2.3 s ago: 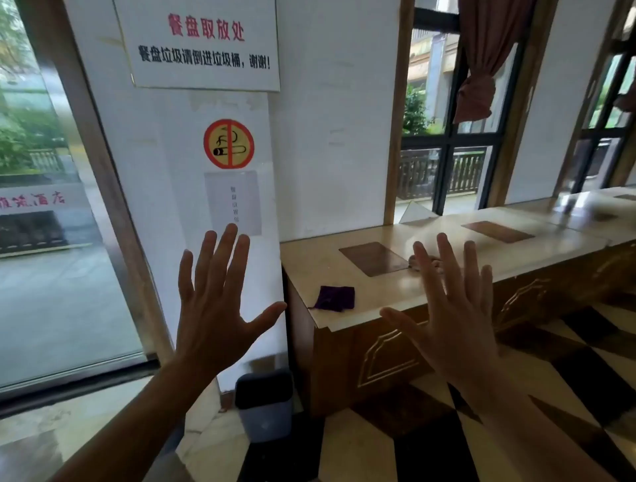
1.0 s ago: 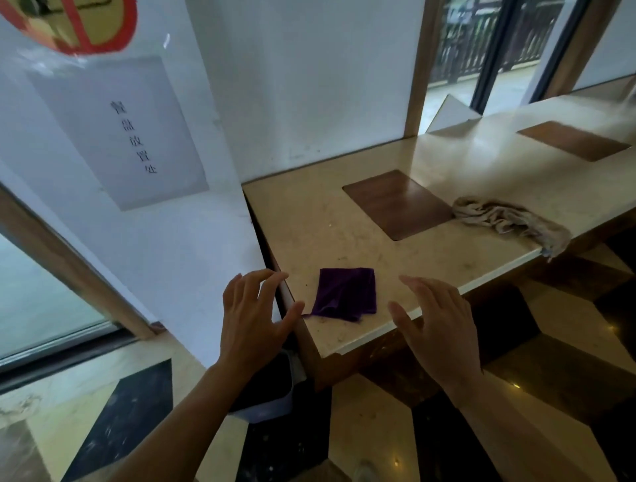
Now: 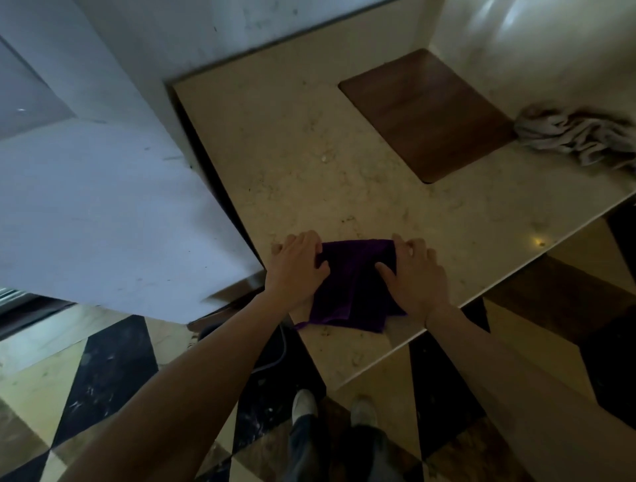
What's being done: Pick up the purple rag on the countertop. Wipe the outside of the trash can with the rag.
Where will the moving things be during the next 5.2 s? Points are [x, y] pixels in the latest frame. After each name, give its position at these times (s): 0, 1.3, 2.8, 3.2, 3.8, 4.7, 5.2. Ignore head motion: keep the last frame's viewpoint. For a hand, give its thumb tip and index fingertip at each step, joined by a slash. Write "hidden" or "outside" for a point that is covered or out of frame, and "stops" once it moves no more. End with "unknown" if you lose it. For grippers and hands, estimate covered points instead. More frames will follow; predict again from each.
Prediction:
purple rag: [353, 283] [283, 250] [106, 458] [239, 368] [269, 362] [241, 367] [235, 350]
gray plastic trash can: [260, 348] [260, 348] [260, 348] [260, 348] [252, 330] [258, 344] [261, 346]
left hand: [325, 261]/[318, 251] [190, 158]/[207, 135] outside [208, 416]/[207, 411] [231, 386]/[230, 379] [224, 356]/[223, 363] [215, 358]/[223, 364]
right hand: [379, 261]/[397, 240] [416, 204]/[422, 178] unknown

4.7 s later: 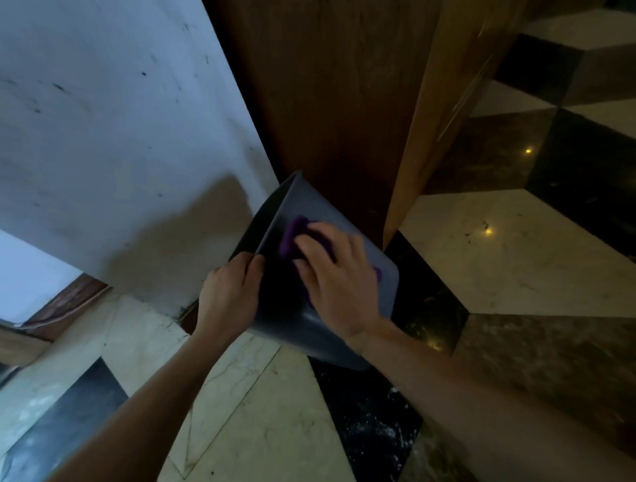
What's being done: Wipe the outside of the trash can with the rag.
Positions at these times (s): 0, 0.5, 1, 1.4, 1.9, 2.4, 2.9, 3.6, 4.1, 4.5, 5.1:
purple rag: [301, 241] [276, 254] [376, 265] [302, 266] [357, 247] [390, 263] [400, 255] [392, 280] [253, 243] [263, 247] [358, 249]
gray plastic trash can: [313, 278] [320, 289] [305, 294] [325, 292] [310, 298] [307, 296] [304, 291] [294, 312] [328, 319] [311, 325] [300, 309]
left hand: [256, 254]/[261, 277] [239, 274]/[261, 277] [238, 270]/[256, 281] [262, 252]/[289, 269] [249, 265]/[275, 271] [281, 187]/[285, 210] [268, 186]/[269, 205] [229, 233]/[249, 248] [242, 249]/[269, 248] [215, 238]/[271, 243] [235, 215]/[253, 243]
right hand: [299, 258]/[302, 238] [266, 291]/[266, 262] [363, 289]/[369, 271] [287, 304]/[289, 282] [350, 257]/[358, 242] [383, 270]/[394, 259] [402, 260]/[408, 251] [395, 298]/[400, 281] [262, 269]/[261, 242] [271, 270]/[271, 245] [363, 257]/[361, 242]

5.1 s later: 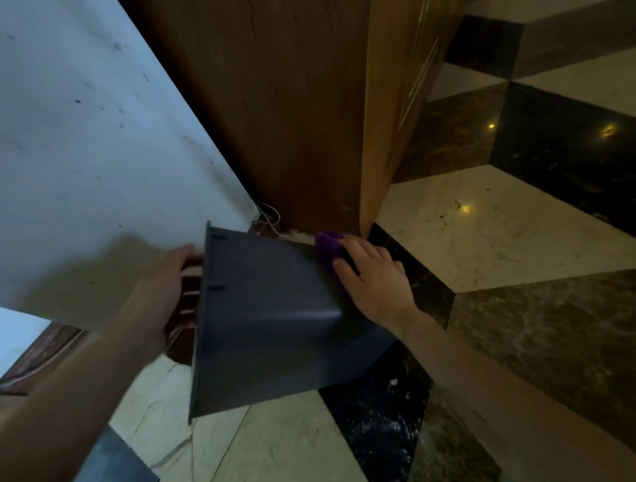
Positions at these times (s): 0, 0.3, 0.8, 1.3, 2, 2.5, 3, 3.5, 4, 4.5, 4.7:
purple rag: [332, 248] [347, 249] [311, 248] [338, 251] [385, 293] [379, 304] [359, 301] [269, 256] [361, 274] [250, 265] [263, 254]
gray plastic trash can: [285, 318] [292, 310] [295, 323] [290, 323] [275, 320] [279, 306] [275, 309] [293, 297] [285, 299] [294, 294] [280, 301]
left hand: [196, 235]/[220, 260] [253, 206]/[256, 226] [248, 222]/[264, 230] [213, 219]/[219, 231] [225, 218]/[217, 238] [215, 263]/[221, 284] [240, 280]/[244, 224] [253, 310]/[251, 239] [242, 312]/[246, 246] [244, 321]/[239, 245] [214, 331]/[218, 251]
right hand: [338, 256]/[334, 240] [354, 257]/[349, 241] [308, 256]/[301, 241] [341, 255]/[343, 249] [387, 284]/[383, 279] [379, 291]/[378, 294] [355, 291]/[354, 290] [266, 279]/[264, 261] [361, 282]/[363, 278] [248, 282]/[245, 267] [264, 271]/[266, 256]

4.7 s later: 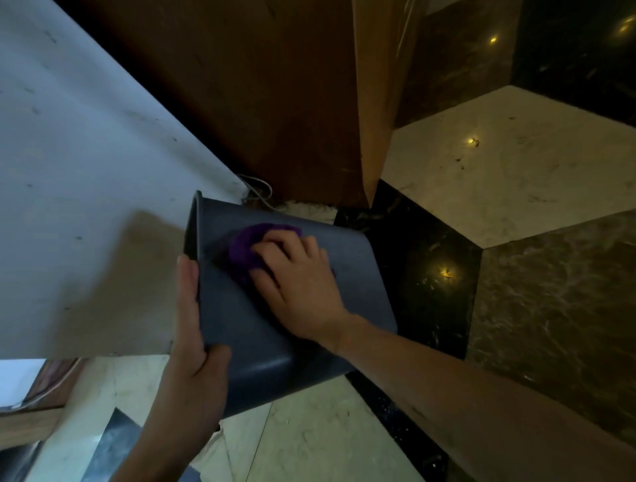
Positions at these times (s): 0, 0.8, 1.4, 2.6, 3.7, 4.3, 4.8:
purple rag: [253, 248] [379, 285] [394, 271] [193, 244] [179, 254] [346, 221] [410, 234]
gray plastic trash can: [283, 303] [269, 303] [281, 279] [328, 285] [316, 294] [274, 310] [299, 309]
left hand: [213, 349]/[190, 263] [202, 205]/[191, 224] [203, 202]/[203, 262] [224, 301]/[254, 313] [201, 338]/[219, 281] [161, 343]/[188, 293] [210, 317]/[223, 247]
right hand: [258, 269]/[258, 250] [375, 282]/[381, 277] [403, 254]/[407, 251] [201, 270]/[194, 235] [190, 281]/[194, 250] [350, 226]/[354, 216] [407, 236]/[409, 231]

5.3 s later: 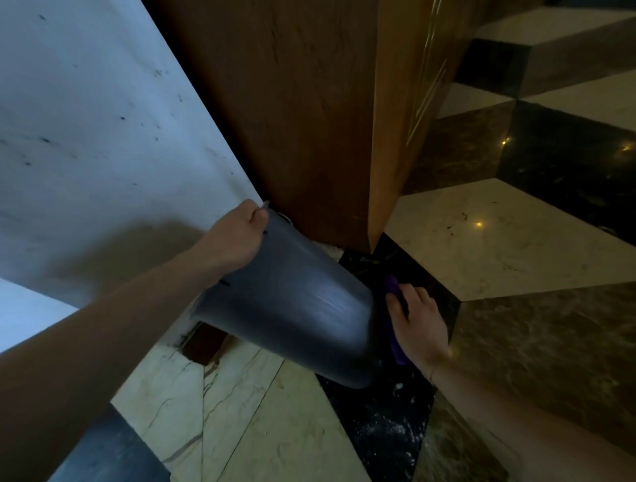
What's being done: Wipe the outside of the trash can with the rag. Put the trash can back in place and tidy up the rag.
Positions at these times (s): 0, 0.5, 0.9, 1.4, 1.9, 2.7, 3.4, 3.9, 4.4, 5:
purple rag: [394, 308] [389, 326] [363, 313] [347, 241] [355, 268] outside hidden hidden hidden outside
gray plastic trash can: [293, 300] [248, 342] [253, 339] [257, 272] [268, 271] [271, 254] stops
left hand: [264, 211]/[258, 230] [207, 260]/[201, 266] [191, 280]/[191, 284] [190, 290]/[199, 278] [220, 330]/[228, 320] outside/[238, 15] unknown
right hand: [392, 295]/[393, 292] [383, 307]/[381, 310] [350, 269]/[352, 297] [304, 217]/[315, 225] [325, 236]/[341, 244] outside unknown

